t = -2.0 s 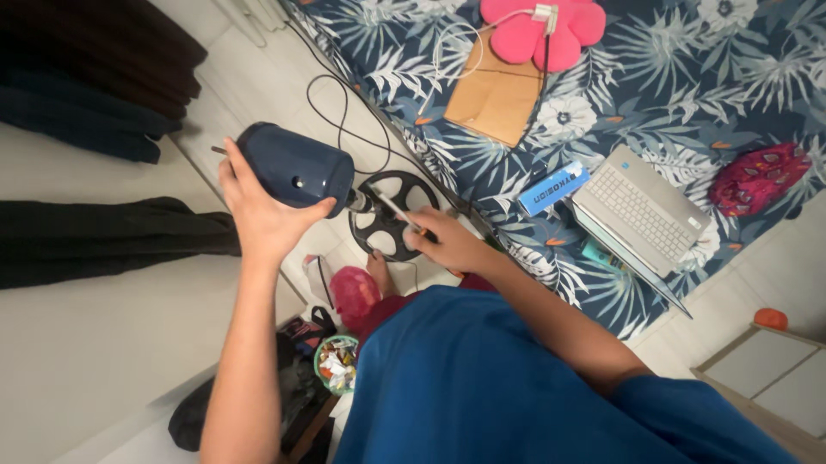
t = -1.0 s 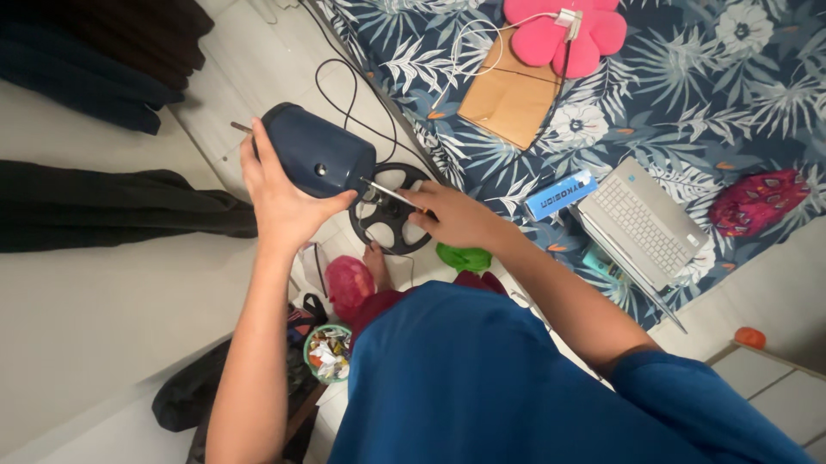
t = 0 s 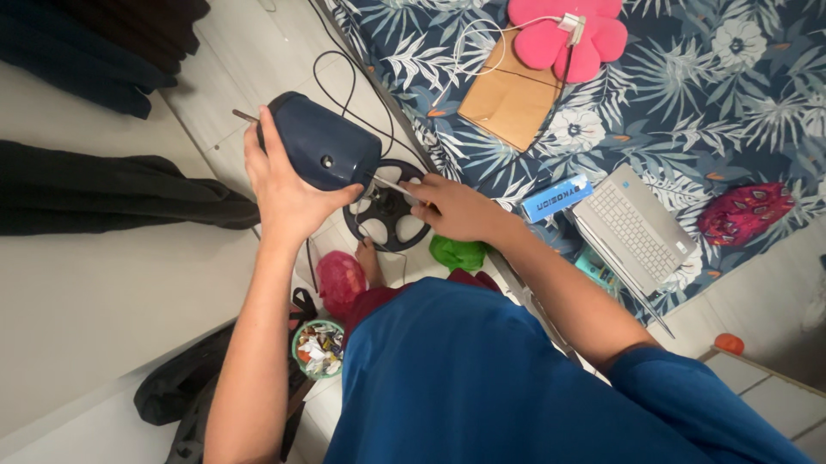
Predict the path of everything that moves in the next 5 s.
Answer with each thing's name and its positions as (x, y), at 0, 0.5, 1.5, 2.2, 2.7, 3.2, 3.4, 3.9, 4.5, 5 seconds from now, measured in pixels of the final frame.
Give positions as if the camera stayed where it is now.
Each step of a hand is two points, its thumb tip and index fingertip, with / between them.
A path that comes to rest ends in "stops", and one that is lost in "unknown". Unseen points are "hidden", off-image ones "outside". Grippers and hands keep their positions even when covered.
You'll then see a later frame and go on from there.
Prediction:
black and orange screwdriver: (419, 198) (442, 196) (438, 195) (437, 195) (444, 195) (436, 199) (435, 200) (447, 204) (444, 196) (455, 170)
left hand: (356, 192)/(255, 108) (355, 190)/(248, 113) (333, 207)/(333, 197) (388, 173)/(395, 166) (393, 181)/(403, 178) (291, 177)/(257, 189) (332, 171)/(230, 119) (360, 170)/(271, 105) (370, 187)/(261, 111) (369, 186)/(267, 114)
right hand: (415, 214)/(400, 186) (416, 196)/(412, 186) (429, 178)/(411, 182) (452, 168)/(430, 179) (477, 218)/(476, 192) (463, 228)/(465, 195) (465, 227)/(468, 194) (472, 205)/(459, 204) (466, 191)/(461, 204) (474, 181)/(475, 164)

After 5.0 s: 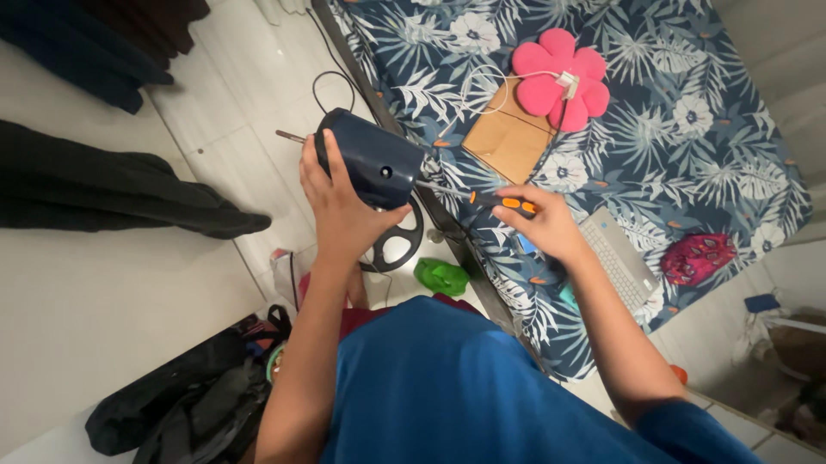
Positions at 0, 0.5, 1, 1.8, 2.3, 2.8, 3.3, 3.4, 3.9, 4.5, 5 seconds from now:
right hand: (499, 211)/(499, 195) (492, 227)/(493, 209) (490, 227)/(492, 213) (496, 221)/(497, 209) (498, 225)/(504, 209) (496, 237)/(503, 212) (494, 195)/(491, 217) (496, 197)/(490, 218) (493, 236)/(491, 213) (493, 234)/(491, 213) (497, 222)/(491, 208)

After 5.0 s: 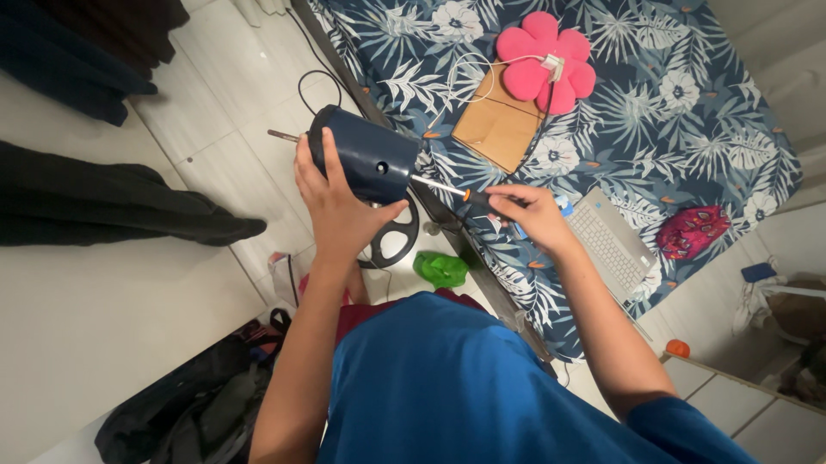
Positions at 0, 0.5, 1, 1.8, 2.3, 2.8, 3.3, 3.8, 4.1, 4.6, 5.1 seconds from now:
black and orange screwdriver: (472, 197) (471, 194) (469, 200) (463, 196) (470, 182) (469, 179) (456, 202) (470, 199) (471, 194) (472, 197) (473, 203)
bladeless stand fan with navy motor housing: (364, 155) (359, 155) (362, 155) (355, 152) (360, 152) (352, 156) (339, 165) (363, 151) (366, 158) stops
left hand: (403, 204)/(325, 129) (398, 203)/(319, 129) (401, 201)/(323, 127) (395, 198)/(319, 126) (403, 197)/(321, 129) (397, 202)/(299, 137) (414, 236)/(407, 221) (311, 147)/(302, 128) (353, 109)/(353, 113) (360, 126)/(356, 114) (362, 125)/(356, 113)
right hand: (492, 207)/(485, 195) (485, 214)/(484, 195) (483, 220)/(483, 199) (477, 187)/(468, 204) (491, 200)/(494, 180) (508, 194)/(505, 167) (494, 194)/(488, 202) (487, 223)/(486, 196) (482, 211)/(480, 184) (491, 203)/(478, 197) (497, 213)/(487, 205)

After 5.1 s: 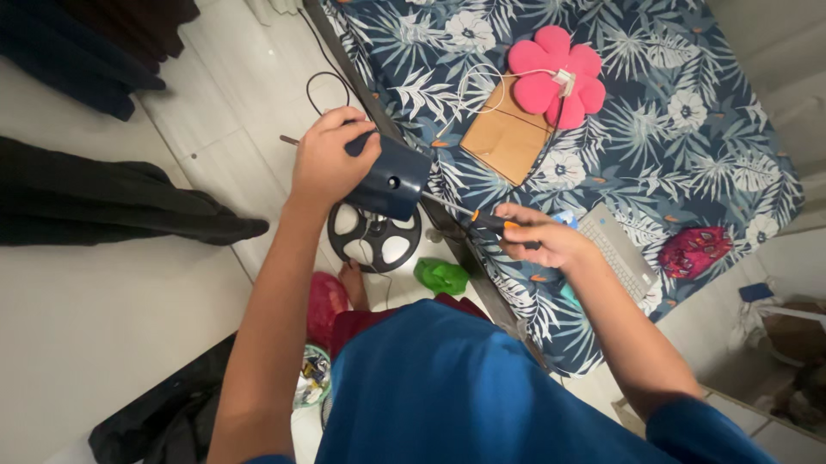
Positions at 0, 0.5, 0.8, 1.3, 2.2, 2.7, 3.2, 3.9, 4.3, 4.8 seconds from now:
black and orange screwdriver: (481, 218) (482, 213) (483, 204) (483, 202) (483, 202) (481, 205) (483, 204) (474, 202) (468, 203) (473, 211)
bladeless stand fan with navy motor housing: (378, 170) (378, 166) (376, 166) (376, 165) (376, 166) (374, 165) (376, 164) (367, 154) (362, 155) (369, 158)
left hand: (376, 138)/(371, 126) (372, 133)/(361, 120) (370, 131)/(361, 120) (371, 131)/(361, 120) (372, 130)/(362, 120) (367, 130)/(361, 120) (387, 146)/(326, 93) (411, 179)/(333, 109) (403, 183)/(329, 114) (411, 186)/(336, 114)
right hand: (506, 230)/(496, 220) (503, 244)/(507, 216) (514, 219)/(509, 200) (515, 220)/(515, 203) (515, 224)/(518, 201) (519, 215)/(519, 207) (519, 214)/(509, 205) (505, 225)/(504, 204) (506, 191)/(492, 213) (498, 243)/(506, 217)

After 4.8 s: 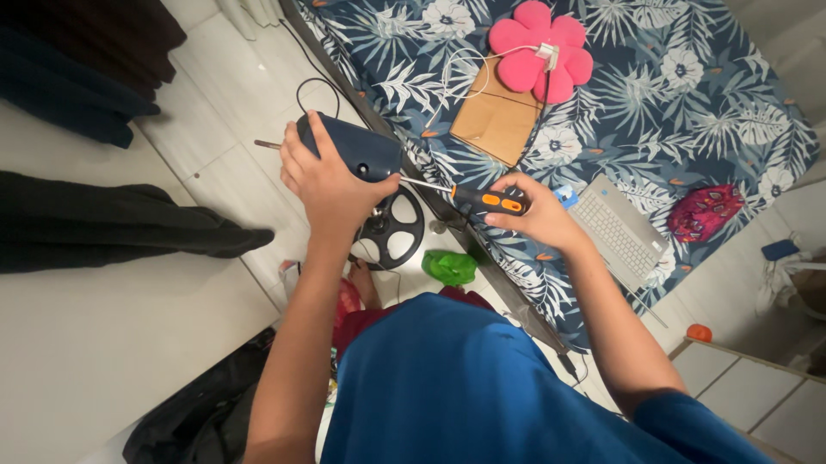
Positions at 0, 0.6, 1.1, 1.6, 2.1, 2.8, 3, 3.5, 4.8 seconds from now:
right hand: (490, 222)/(496, 196) (495, 202)/(488, 202) (495, 215)/(496, 187) (509, 170)/(492, 184) (509, 191)/(494, 192) (510, 193)/(493, 194) (506, 199)/(490, 198) (498, 209)/(488, 198) (485, 223)/(486, 201)

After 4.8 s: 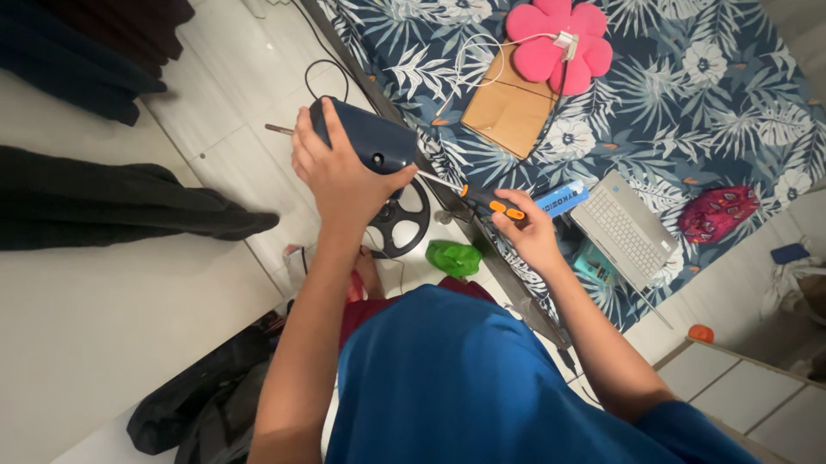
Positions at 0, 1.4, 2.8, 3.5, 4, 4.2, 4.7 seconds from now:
right hand: (494, 218)/(496, 195) (511, 190)/(504, 192) (504, 213)/(507, 187) (505, 216)/(506, 184) (507, 181)/(501, 207) (504, 211)/(504, 189) (498, 209)/(497, 182)

